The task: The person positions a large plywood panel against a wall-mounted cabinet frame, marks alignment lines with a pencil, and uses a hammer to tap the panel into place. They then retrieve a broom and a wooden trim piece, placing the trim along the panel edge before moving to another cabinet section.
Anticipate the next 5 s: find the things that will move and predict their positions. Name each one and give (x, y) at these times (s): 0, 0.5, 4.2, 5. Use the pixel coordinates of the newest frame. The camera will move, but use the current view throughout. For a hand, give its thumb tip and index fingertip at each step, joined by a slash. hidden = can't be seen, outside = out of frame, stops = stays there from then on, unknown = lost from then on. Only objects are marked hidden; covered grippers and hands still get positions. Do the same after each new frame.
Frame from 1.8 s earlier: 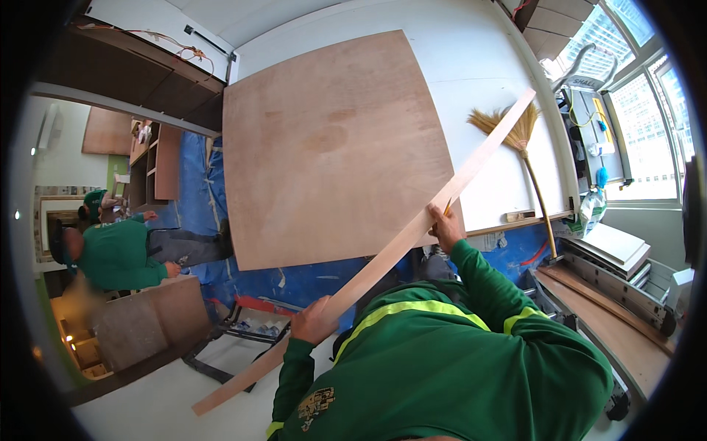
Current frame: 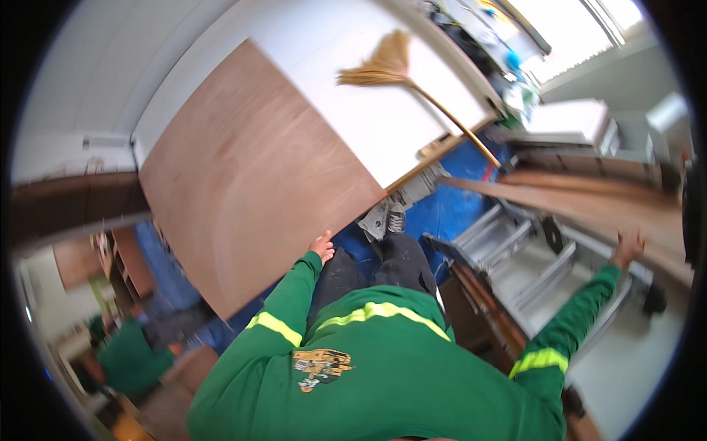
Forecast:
long wooden strip: (574, 212) (578, 191) (474, 210) (474, 210)
short thin wooden strip: hidden hidden (294, 239) (303, 289)
claw hammer with wooden handle: hidden hidden (279, 252) (302, 297)
large plywood panel: (254, 176) (274, 192) hidden hidden
left hand: (330, 233)/(326, 236) (303, 247)/(317, 242) (281, 257)/(275, 246) (304, 303)/(295, 292)
right hand: (637, 227)/(635, 226) (643, 212)/(645, 225) unknown

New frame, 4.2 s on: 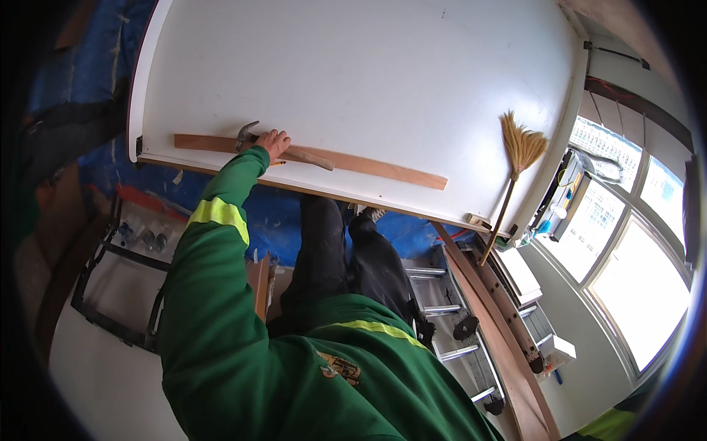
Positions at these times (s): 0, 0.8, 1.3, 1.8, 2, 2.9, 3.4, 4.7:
short thin wooden strip: (315, 158) (315, 253) (337, 304) (310, 314) (313, 313) (476, 320) (492, 349) (486, 311)
claw hammer with wooden handle: (282, 151) (304, 258) (310, 313) (302, 318) (303, 318) (415, 326) (483, 304) (470, 319)
large plywood panel: hidden hidden (335, 105) (326, 75) (328, 80) (344, 39) stops
yellow pencil: hidden hidden (449, 277) (358, 211) (356, 209) (475, 348) (485, 360) (482, 310)
left hand: (278, 158)/(284, 140) (302, 266)/(298, 245) (309, 320)/(305, 303) (301, 320)/(298, 303) (303, 321)/(301, 304) (412, 337)/(429, 320) (477, 324)/(482, 305) (471, 328)/(472, 316)

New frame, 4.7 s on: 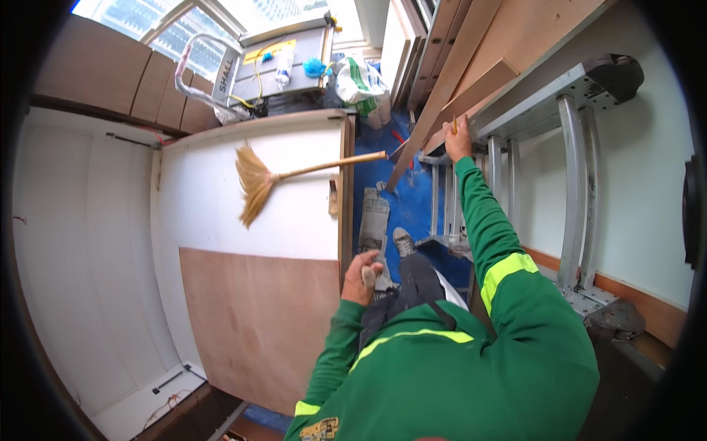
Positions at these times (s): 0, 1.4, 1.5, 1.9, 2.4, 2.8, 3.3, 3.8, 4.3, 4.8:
short thin wooden strip: (458, 108) (436, 100) (436, 100) (436, 100) (436, 100) (436, 100) hidden hidden hidden hidden
claw hammer with wooden handle: (368, 276) (386, 209) (392, 171) (379, 84) (375, 94) (375, 94) hidden hidden hidden hidden
yellow pencil: (454, 125) (419, 214) (418, 177) (396, 87) (409, 112) (412, 148) (344, 202) (288, 249) (385, 368) (464, 373)
left hand: (388, 262)/(382, 252) (335, 303)/(323, 289) (330, 321)/(321, 314) (368, 345)/(371, 346) (364, 327)/(367, 330) (365, 334)/(369, 332) (413, 359)/(418, 355) (451, 318)/(453, 311) (493, 283)/(488, 282) (514, 252)/(523, 238)
right hand: (460, 124)/(480, 114) (399, 222)/(403, 229) (398, 182)/(401, 189) (383, 93)/(386, 98) (399, 117)/(402, 121) (404, 149)/(409, 157) (402, 217)/(405, 214) (296, 241)/(295, 239) (385, 366)/(383, 364) (460, 378)/(457, 373)

